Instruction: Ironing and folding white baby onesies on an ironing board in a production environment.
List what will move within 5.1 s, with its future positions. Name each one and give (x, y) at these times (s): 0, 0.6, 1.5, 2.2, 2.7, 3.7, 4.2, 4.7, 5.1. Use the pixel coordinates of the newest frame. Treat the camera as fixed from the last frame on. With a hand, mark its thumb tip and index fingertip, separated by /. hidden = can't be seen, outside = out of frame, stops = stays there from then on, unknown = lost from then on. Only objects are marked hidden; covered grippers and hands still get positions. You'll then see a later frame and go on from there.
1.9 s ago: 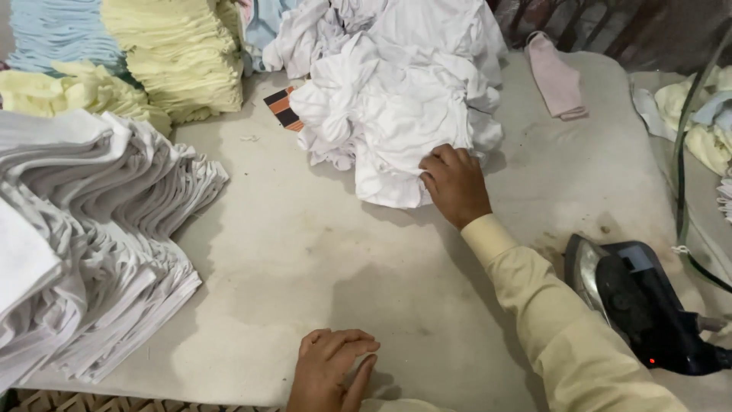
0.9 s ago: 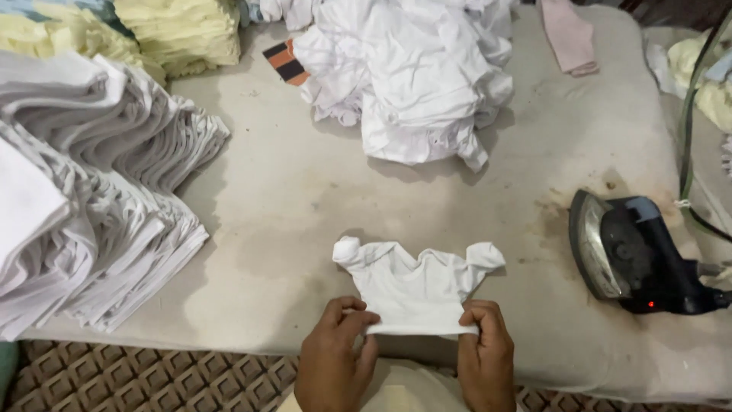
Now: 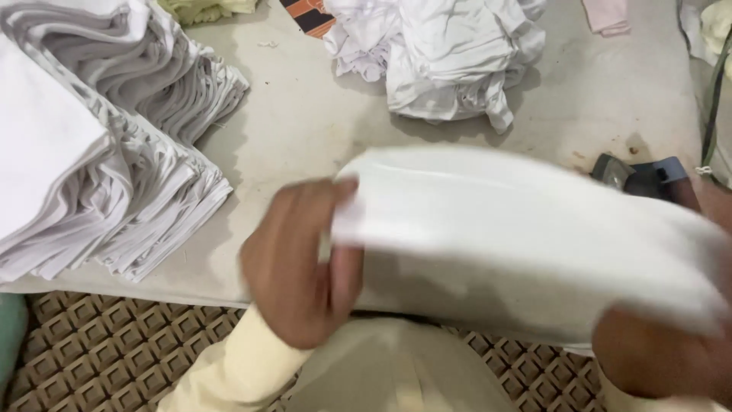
white long-sleeved baby shirt: (515, 217) (459, 154) (423, 235) (412, 230) (408, 232) (402, 238) (415, 231) (410, 234) (419, 237)
left hand: (350, 247)/(332, 269) (343, 167)/(359, 146) (291, 163)/(289, 162) (308, 191)/(285, 195) (300, 197)/(292, 206) (276, 216)/(236, 205) (400, 204)/(371, 171) (414, 268)/(410, 247) (435, 186)/(434, 178)
right hand: (561, 227)/(526, 202) (597, 179)/(547, 175) (533, 153)/(528, 132) (411, 199)/(405, 189) (392, 183)/(387, 170) (387, 198)/(377, 182) (373, 317)/(378, 308) (482, 248)/(479, 237) (541, 196)/(545, 177)

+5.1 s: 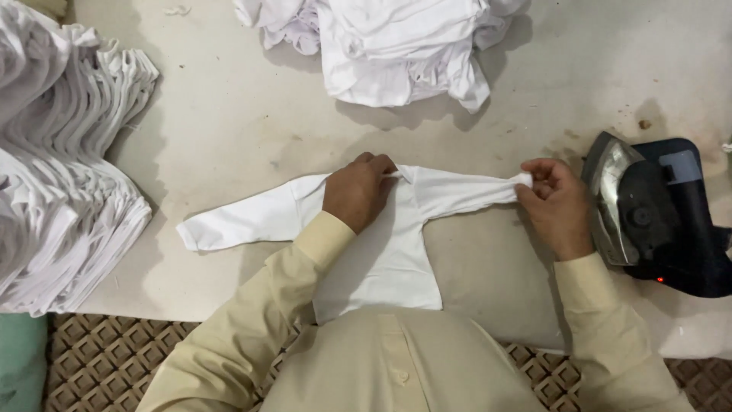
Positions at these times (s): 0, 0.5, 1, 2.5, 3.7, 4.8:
black and silver electric iron: (643, 212) (643, 212) (643, 212) (639, 206) (403, 170) (326, 201)
left hand: (389, 184)/(390, 173) (392, 178)/(407, 169) (393, 164)/(369, 161) (437, 209)/(414, 161) (375, 280)/(371, 256) (190, 253)/(176, 232)
right hand: (517, 189)/(524, 165) (522, 197)/(513, 175) (534, 186)/(527, 166) (645, 169)/(695, 139) (366, 150)/(393, 131) (302, 224)/(302, 197)

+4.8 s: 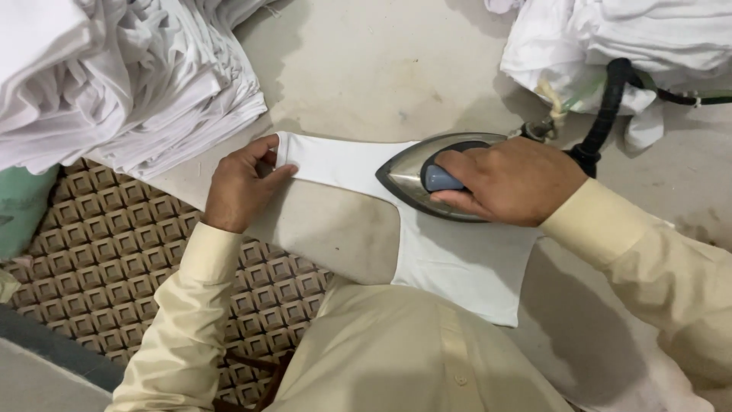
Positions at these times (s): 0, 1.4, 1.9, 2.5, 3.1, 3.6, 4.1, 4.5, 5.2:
white long-sleeved baby shirt: (463, 235) (472, 234) (472, 234) (472, 234) (472, 234) (460, 233) outside outside outside
black and silver electric iron: (452, 177) (418, 258) (434, 249) (545, 333) outside outside stops
left hand: (288, 171)/(278, 144) (255, 152)/(233, 141) (256, 152)/(239, 143) (469, 272)/(460, 214) (449, 249)/(442, 197) (258, 136)/(254, 143) outside outside (230, 231)/(236, 236)
right hand: (440, 196)/(443, 166) (406, 256)/(433, 231) (412, 242)/(440, 221) (555, 323)/(559, 311) outside (561, 205)/(575, 177) unknown

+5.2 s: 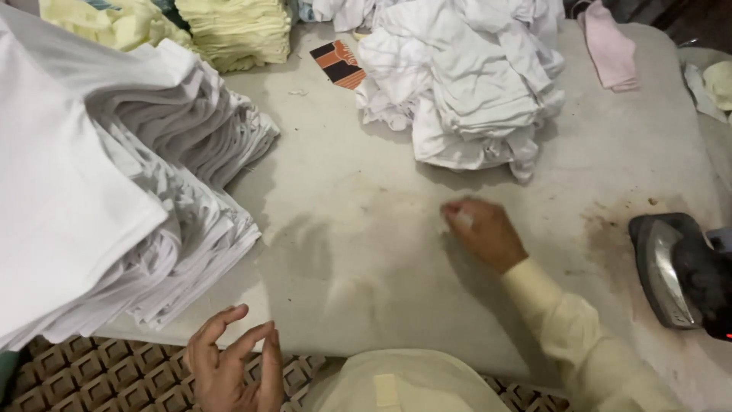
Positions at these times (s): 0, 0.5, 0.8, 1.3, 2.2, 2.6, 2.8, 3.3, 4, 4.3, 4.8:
white long-sleeved baby shirt: (480, 80) (476, 76) (497, 68) (466, 289) (413, 332) (468, 279) (452, 393) (488, 215) (459, 284) (456, 283) (454, 278)
left hand: (259, 329)/(264, 333) (343, 356)/(345, 346) (394, 326)/(401, 318) (413, 325)/(418, 315) (318, 361)/(327, 343) (340, 308)/(360, 284) (361, 315)/(378, 323) (417, 287)/(423, 273) (359, 230)/(350, 224) (371, 228)/(352, 233) (352, 232)/(348, 238)
right hand: (447, 215)/(443, 208) (518, 95)/(513, 96) (550, 76)/(545, 74) (488, 340)/(475, 322) (501, 377)/(502, 356) (591, 328)/(607, 370) (588, 359)/(561, 363) (570, 302)/(561, 278) (549, 225)/(543, 205) (449, 246)/(442, 235) (443, 223)/(443, 218)

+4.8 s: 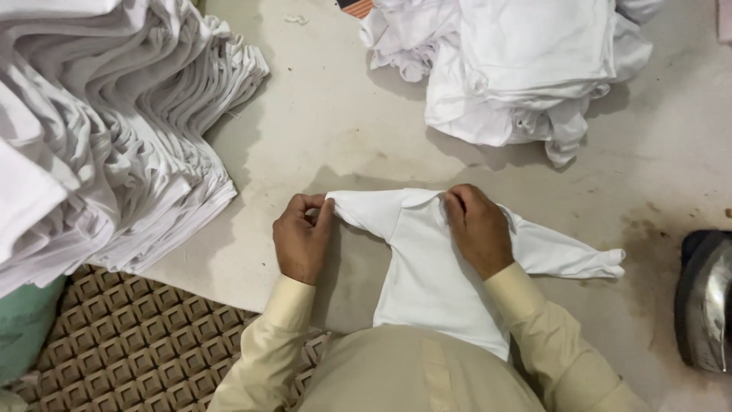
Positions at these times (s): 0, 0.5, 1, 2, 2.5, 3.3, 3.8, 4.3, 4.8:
left hand: (331, 202)/(327, 207) (378, 237)/(374, 224) (374, 228)/(370, 226) (376, 210)/(378, 217) (391, 230)/(383, 231) (390, 237)/(376, 224) (310, 201)/(297, 207) (300, 205)/(288, 185) (290, 229)/(260, 204)
right hand: (441, 201)/(444, 195) (393, 217)/(387, 221) (391, 222)/(391, 225) (403, 233)/(403, 215) (411, 227)/(406, 206) (413, 219)/(405, 202) (449, 220)/(445, 211) (426, 195)/(430, 188) (413, 228)/(409, 204)

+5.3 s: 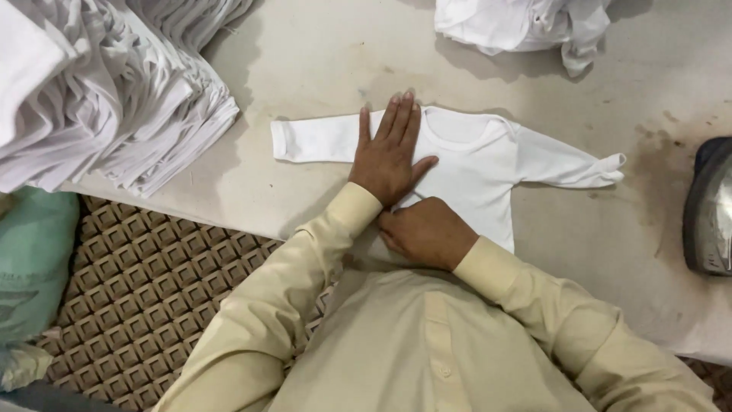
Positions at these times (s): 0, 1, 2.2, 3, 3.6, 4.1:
white long-sleeved baby shirt: (455, 185) (444, 198) (444, 193) (440, 187) stops
black and silver electric iron: (711, 215) (711, 215) (711, 215) (711, 215) outside (532, 164)
left hand: (439, 157)/(418, 110) (480, 145)/(490, 131) (481, 119)/(483, 117) (532, 167)/(522, 120) (532, 170)/(526, 115) (534, 242)/(514, 220)
right hand: (385, 248)/(396, 242) (614, 174)/(630, 157) (630, 163)/(631, 145) (532, 168)/(558, 133) outside (564, 154)/(563, 131)

